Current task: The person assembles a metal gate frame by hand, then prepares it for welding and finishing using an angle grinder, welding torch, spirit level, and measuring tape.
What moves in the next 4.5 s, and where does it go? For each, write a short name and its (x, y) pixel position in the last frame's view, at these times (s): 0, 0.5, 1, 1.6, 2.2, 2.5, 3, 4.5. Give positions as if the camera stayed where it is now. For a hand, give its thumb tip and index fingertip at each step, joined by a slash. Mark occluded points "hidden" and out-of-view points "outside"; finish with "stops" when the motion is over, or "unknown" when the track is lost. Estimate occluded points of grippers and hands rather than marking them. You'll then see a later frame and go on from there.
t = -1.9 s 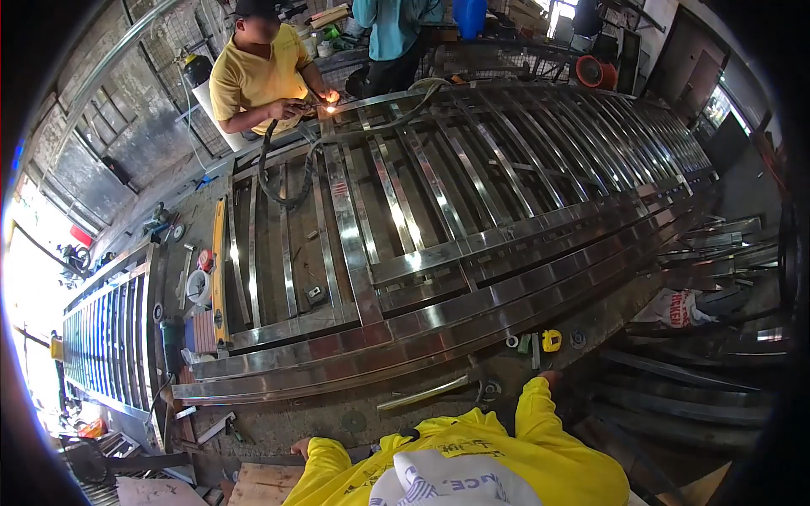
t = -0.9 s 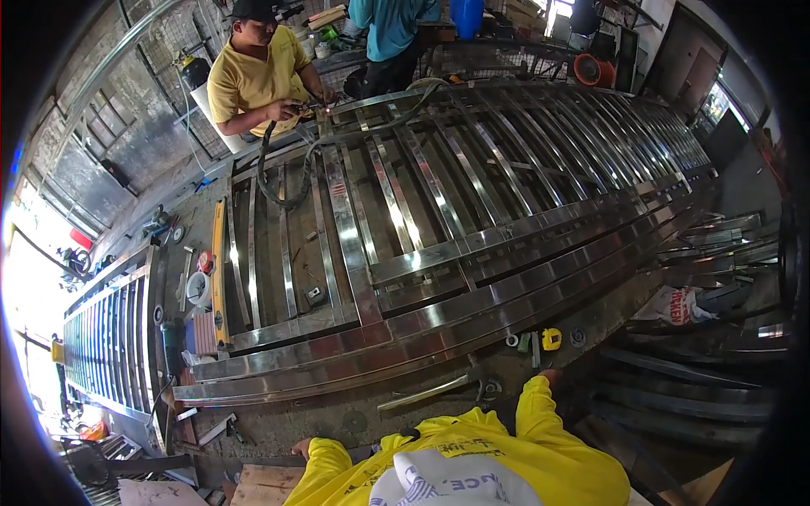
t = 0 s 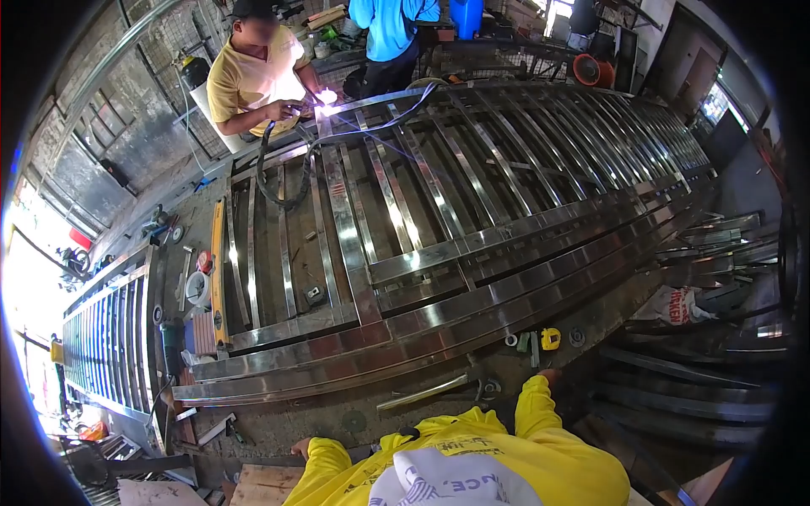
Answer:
left hand: (326, 451)/(316, 450) (326, 445)/(314, 446) (321, 447)/(313, 447) (326, 450)/(315, 449) (322, 448)/(315, 450) (321, 447)/(314, 448) (292, 452)/(314, 455) (324, 449)/(314, 448)

